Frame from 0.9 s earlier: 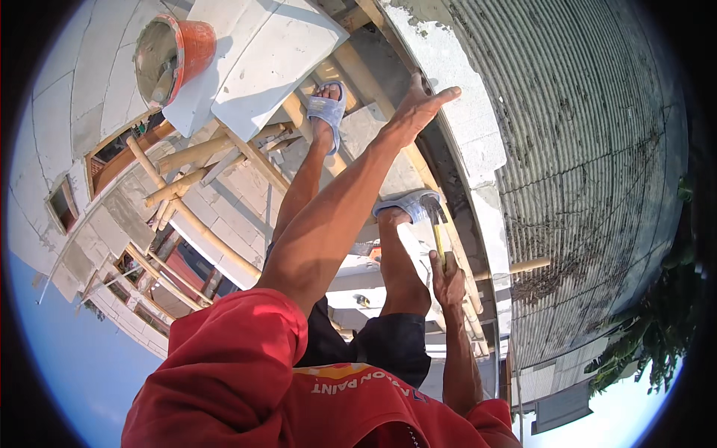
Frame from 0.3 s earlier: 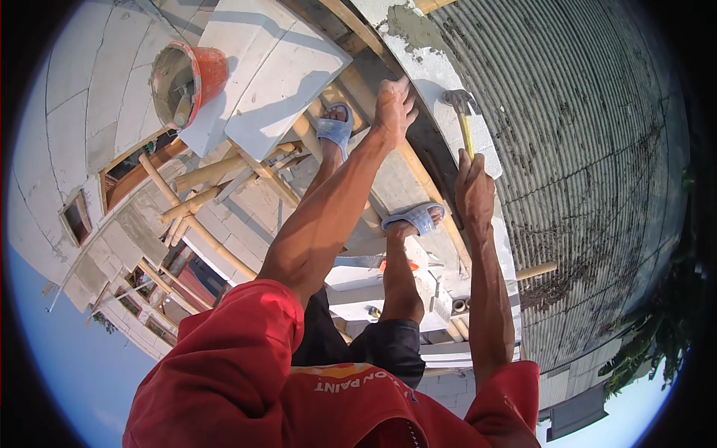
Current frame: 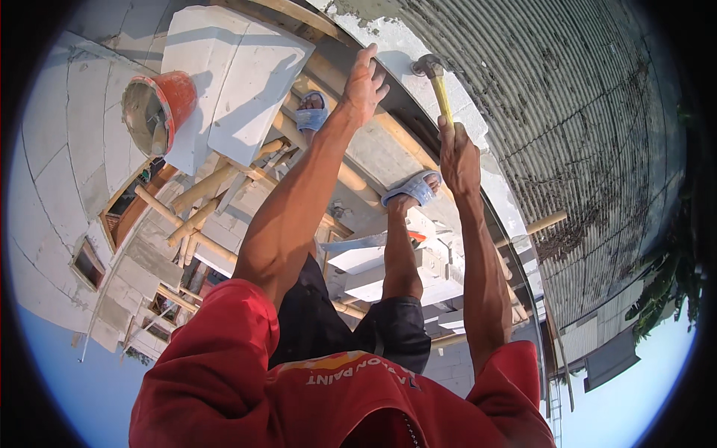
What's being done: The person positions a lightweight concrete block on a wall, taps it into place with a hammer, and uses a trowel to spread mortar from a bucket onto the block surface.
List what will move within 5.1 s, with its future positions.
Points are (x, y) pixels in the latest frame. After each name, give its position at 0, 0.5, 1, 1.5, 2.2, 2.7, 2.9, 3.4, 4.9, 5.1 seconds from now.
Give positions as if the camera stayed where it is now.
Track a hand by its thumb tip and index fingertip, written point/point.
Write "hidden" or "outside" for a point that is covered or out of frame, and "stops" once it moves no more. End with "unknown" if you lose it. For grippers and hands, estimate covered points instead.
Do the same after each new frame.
claw hammer with yellow handle: (443, 101) (514, 198) (497, 205) (517, 174) (525, 197) (414, 259) (370, 187) (394, 122) (367, 196) (377, 203)
left hand: (370, 47)/(369, 50) (453, 97)/(458, 66) (431, 105)/(450, 78) (422, 109)/(439, 78) (421, 101)/(434, 68) (426, 96)/(434, 52) (433, 100)/(435, 56) (434, 86)/(442, 56) (432, 116)/(436, 85) (431, 99)/(440, 73)
right hand: (443, 124)/(449, 138) (515, 202)/(492, 212) (490, 213)/(479, 215) (512, 190)/(508, 187) (522, 207)/(509, 201) (412, 253)/(403, 255) (377, 184)/(368, 177) (405, 114)/(400, 115) (366, 197)/(358, 189) (374, 200)/(368, 194)

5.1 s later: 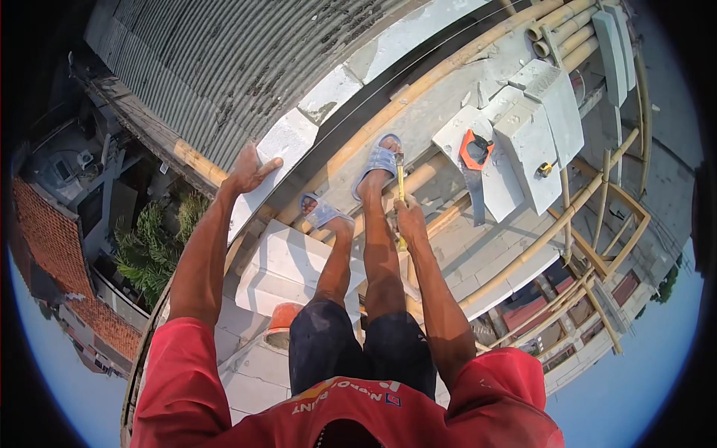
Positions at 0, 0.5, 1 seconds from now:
claw hammer with yellow handle: (401, 193) (432, 121) (442, 113)
right hand: (394, 199)/(391, 200) (425, 126)/(433, 125) (423, 125)/(442, 115)

